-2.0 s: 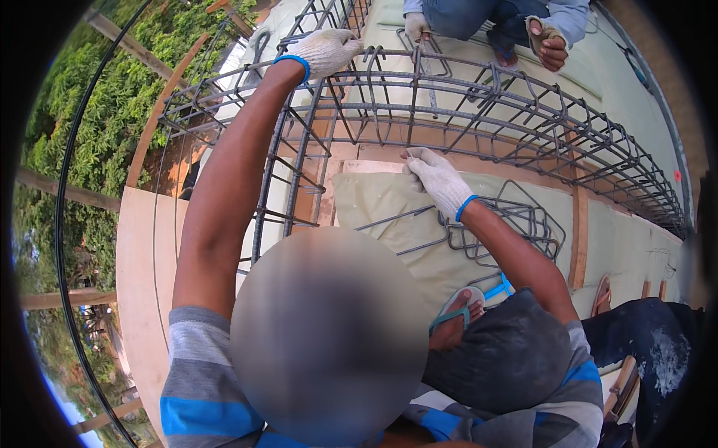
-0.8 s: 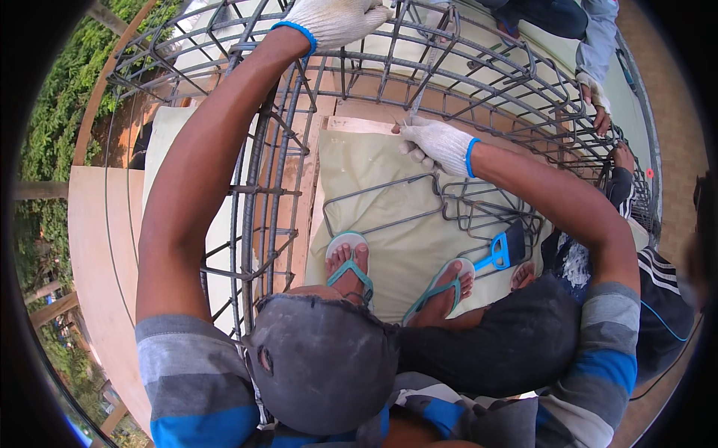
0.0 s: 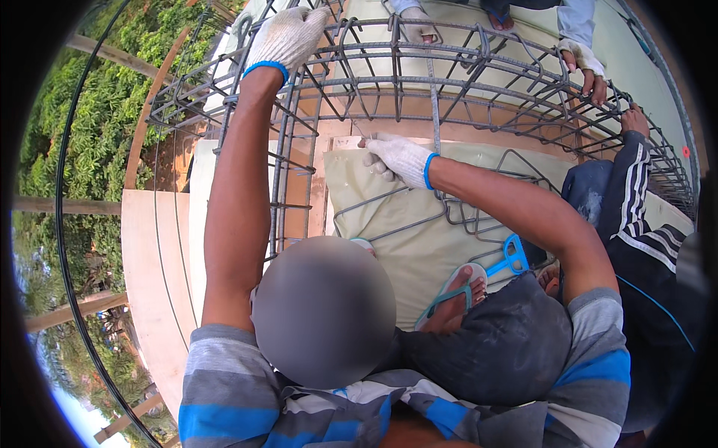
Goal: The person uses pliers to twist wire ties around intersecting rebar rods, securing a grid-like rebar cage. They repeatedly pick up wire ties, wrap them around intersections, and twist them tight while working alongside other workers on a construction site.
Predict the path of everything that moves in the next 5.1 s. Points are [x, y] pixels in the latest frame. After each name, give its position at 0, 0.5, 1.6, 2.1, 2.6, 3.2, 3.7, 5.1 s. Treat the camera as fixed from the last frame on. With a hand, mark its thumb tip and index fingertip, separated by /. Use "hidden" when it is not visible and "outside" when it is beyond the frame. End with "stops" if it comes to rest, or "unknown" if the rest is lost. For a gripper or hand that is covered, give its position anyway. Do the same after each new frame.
thin wire tie: [357, 128] [360, 139] [354, 204] [363, 233] hidden hidden hidden hidden
left hand: [330, 19]/[312, 29] [345, 105]/[336, 111] [361, 114]/[357, 114] outside outside [297, 20]/[289, 26] [285, 26]/[280, 31] [305, 20]/[296, 25]
right hand: [367, 147]/[361, 149] [368, 153]/[365, 161] [362, 210]/[363, 218] [376, 238]/[378, 238] [407, 256]/[407, 255] [406, 249]/[409, 247] [396, 247]/[400, 243] [399, 243]/[404, 242]

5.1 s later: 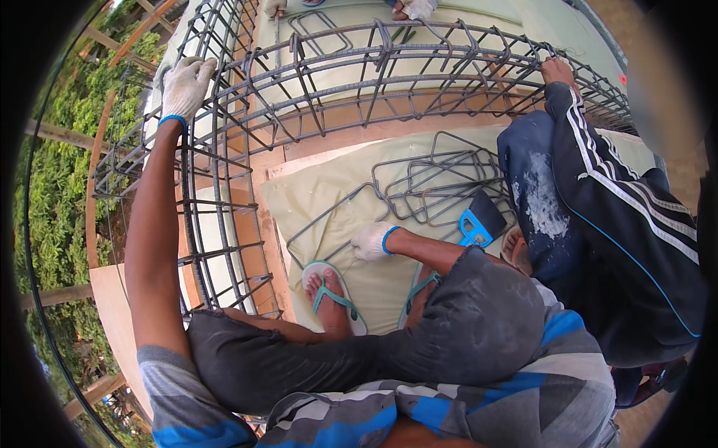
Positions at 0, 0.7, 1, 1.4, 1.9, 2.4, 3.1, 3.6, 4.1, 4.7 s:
thin wire tie: hidden hidden hidden hidden hidden hidden hidden [355, 267] [369, 255] [372, 249]
right hand: [357, 252]/[362, 249] [352, 250]/[354, 244] [351, 252]/[353, 247] [350, 254]/[352, 249] [350, 253]/[352, 249] [354, 251]/[356, 247] [368, 257]/[368, 253] [364, 253]/[365, 248] [534, 102]/[526, 91] [558, 58]/[550, 46]

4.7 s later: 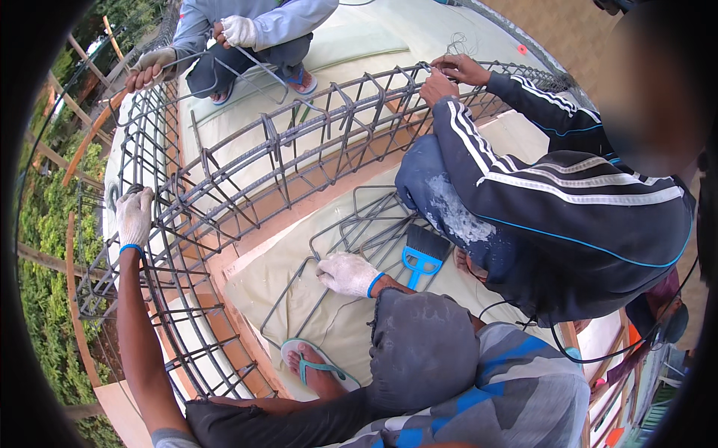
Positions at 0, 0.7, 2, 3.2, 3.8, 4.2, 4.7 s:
thin wire tie: [337, 312] hidden hidden [328, 328] [327, 329] stops
left hand: [147, 191]/[147, 197] [133, 187]/[131, 191] [151, 191]/[153, 188] [150, 191]/[151, 189] [152, 189]/[155, 185] [148, 193]/[150, 192] [150, 195]/[150, 192]
right hand: [439, 67]/[428, 61] [437, 162]/[434, 147] [319, 294]/[320, 288] [338, 318]/[339, 312] [337, 323]/[337, 318] unknown

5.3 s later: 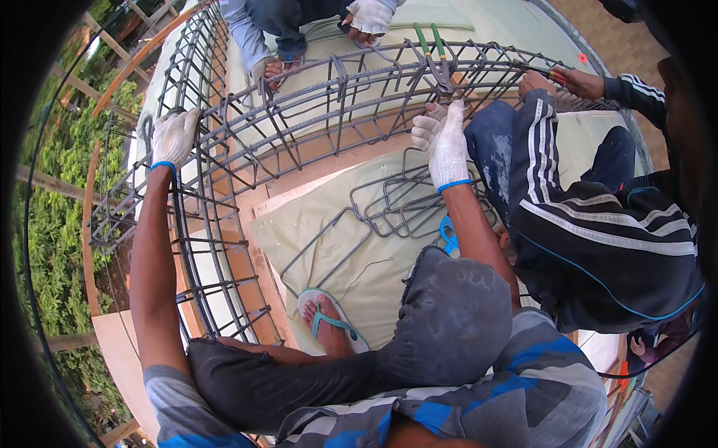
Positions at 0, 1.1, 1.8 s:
green-handled pliers: [438, 65] [439, 118] [364, 277]
right hand: [455, 104]/[425, 110] [408, 165]/[402, 161] [398, 291]/[398, 284]

